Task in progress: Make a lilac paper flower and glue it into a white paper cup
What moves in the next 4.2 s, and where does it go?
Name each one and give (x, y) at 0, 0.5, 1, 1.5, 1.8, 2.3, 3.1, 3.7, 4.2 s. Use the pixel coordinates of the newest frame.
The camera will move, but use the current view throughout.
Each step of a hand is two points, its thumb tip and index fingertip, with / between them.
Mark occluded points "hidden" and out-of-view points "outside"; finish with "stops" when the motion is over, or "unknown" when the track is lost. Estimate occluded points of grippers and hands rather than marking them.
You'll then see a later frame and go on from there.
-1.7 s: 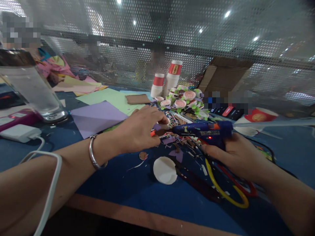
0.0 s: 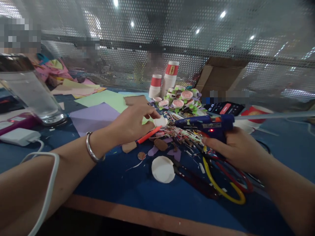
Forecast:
blue hot glue gun: (212, 124) (219, 117) (226, 126) (222, 132) hidden hidden hidden (219, 135) (219, 135)
round cardboard disc with lilac petal: (160, 144) (161, 143) (161, 143) (166, 132) (169, 133) (164, 131) (164, 119) stops
left hand: (151, 123)/(158, 120) (168, 154)/(163, 136) (163, 146)/(160, 139) (162, 133)/(156, 138) (171, 134)/(165, 139) (167, 128)/(160, 133) (160, 114)/(161, 120) (159, 114)/(160, 118) (161, 116)/(158, 120)
right hand: (202, 136)/(199, 140) (207, 128)/(220, 137) (214, 125)/(221, 136) (215, 123)/(222, 128) (182, 141)/(178, 135) (189, 142)/(185, 143) (193, 144)/(189, 145) (185, 156)/(173, 156) (185, 157)/(180, 158)

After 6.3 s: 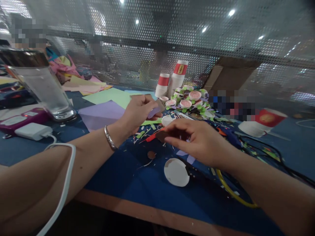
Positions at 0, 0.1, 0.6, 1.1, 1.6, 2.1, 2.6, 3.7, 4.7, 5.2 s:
round cardboard disc with lilac petal: (160, 107) (162, 107) hidden hidden hidden (170, 137) stops
squarish brown cardboard piece: (161, 136) (176, 126) (184, 118) (183, 116) (184, 118) (194, 118) (179, 131) (175, 121) (178, 119) (176, 121)
small lilac paper petal: hidden hidden (193, 157) (193, 157) (193, 157) (193, 157) (193, 157) (190, 159) (194, 133) (188, 130)
left hand: (159, 104)/(157, 107) (163, 106)/(158, 107) (175, 122)/(173, 119) (172, 120)/(176, 123) (173, 121)/(175, 126) (172, 116)/(172, 115) (175, 128)/(177, 126) (168, 121)/(169, 121) (172, 118)/(170, 120) (171, 123)/(167, 123)
right hand: (167, 138)/(163, 137) (176, 131)/(174, 128) (182, 120)/(184, 120) (187, 120)/(188, 121) (191, 120)/(191, 119) (191, 120)/(193, 123) (184, 143)/(182, 142) (194, 160)/(192, 160) (193, 134)/(191, 133) (185, 133)/(189, 130)

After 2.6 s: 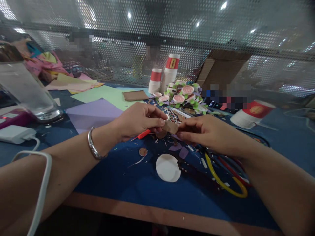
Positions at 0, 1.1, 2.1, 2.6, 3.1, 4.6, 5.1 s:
squarish brown cardboard piece: (171, 127) (166, 116) (169, 114) (166, 117) (170, 121) (171, 126) (170, 126)
small lilac paper petal: (184, 153) (183, 155) (184, 128) (177, 125) (177, 124) (176, 130) (175, 130)
left hand: (166, 124)/(168, 121) (159, 117)/(160, 117) (162, 114)/(160, 115) (162, 119)/(157, 119) (165, 124)/(159, 122) (166, 128)/(161, 127) (166, 128)/(160, 126)
right hand: (176, 138)/(174, 138) (186, 155)/(184, 155) (183, 129)/(181, 128) (175, 128)/(179, 125) (173, 125)/(180, 122) (173, 131)/(176, 133) (172, 130)/(175, 133)

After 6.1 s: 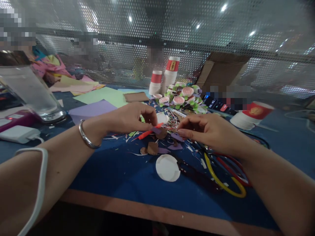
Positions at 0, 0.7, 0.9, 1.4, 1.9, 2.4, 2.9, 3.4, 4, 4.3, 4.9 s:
round cardboard disc with lilac petal: (161, 133) (165, 127) (171, 126) (166, 128) (161, 133) (168, 128) (161, 113) (168, 130) (167, 123) (168, 130) (170, 122)
small lilac paper petal: (176, 134) (176, 130) (178, 125) (173, 130) (171, 132) (175, 132) (175, 135) (180, 134) (181, 129) (181, 127) (179, 126)
left hand: (150, 129)/(155, 128) (154, 129)/(158, 124) (162, 130)/(163, 124) (164, 132)/(167, 124) (159, 137)/(158, 129) (165, 131)/(165, 129) (162, 116)/(159, 114) (169, 130)/(166, 129) (166, 123)/(165, 124) (168, 129)/(165, 131) (171, 121)/(168, 122)
right hand: (175, 133)/(178, 135) (177, 128)/(179, 131) (176, 124)/(178, 127) (173, 130)/(174, 133) (172, 132)/(174, 135) (173, 131)/(170, 125) (174, 132)/(173, 132) (178, 129)/(178, 132) (183, 128)/(178, 129) (183, 126)/(180, 126) (183, 126)/(177, 126)

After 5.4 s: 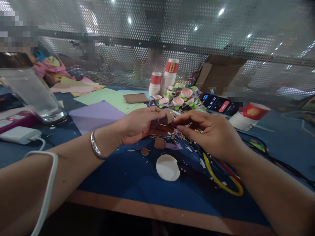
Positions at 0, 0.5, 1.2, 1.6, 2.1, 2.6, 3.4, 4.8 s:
round cardboard disc with lilac petal: (166, 117) (167, 106) (167, 106) (161, 103) (171, 111) (166, 121) (171, 124) (171, 130)
small lilac paper petal: (176, 127) (179, 122) (183, 115) (180, 122) (180, 123) (179, 138) hidden (178, 125)
left hand: (169, 114)/(166, 119) (167, 103)/(167, 110) (165, 103)/(162, 107) (159, 101)/(156, 103) (170, 108)/(167, 113) (164, 118)/(163, 120) (168, 123)/(166, 124) (169, 131)/(168, 130)
right hand: (179, 127)/(172, 125) (183, 122)/(175, 114) (185, 117)/(182, 114) (183, 123)/(180, 123) (177, 123)/(179, 128) (181, 138)/(180, 140) (186, 145)/(184, 146) (178, 126)/(177, 127)

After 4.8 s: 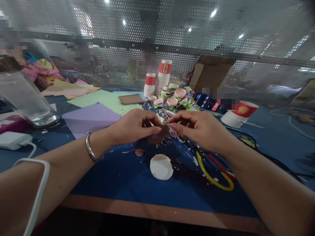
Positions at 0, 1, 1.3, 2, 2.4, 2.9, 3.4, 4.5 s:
round cardboard disc with lilac petal: (163, 130) (164, 129) (157, 128) (157, 122) (161, 121) (157, 120) (161, 123) (160, 118)
small lilac paper petal: (170, 125) (169, 131) (172, 127) (174, 116) (171, 120) (171, 124) (167, 130) (165, 126)
left hand: (161, 131)/(161, 130) (164, 128)/(160, 130) (158, 127)/(155, 127) (163, 127)/(159, 119) (159, 122)/(161, 122) (157, 118)/(152, 102) (165, 124)/(157, 109) (160, 122)/(161, 120)
right hand: (170, 126)/(169, 127) (168, 137)/(161, 130) (173, 130)/(171, 129) (170, 118)/(173, 118) (168, 122)/(171, 119) (171, 118)/(169, 122) (163, 130)/(167, 119) (163, 129)/(167, 115)

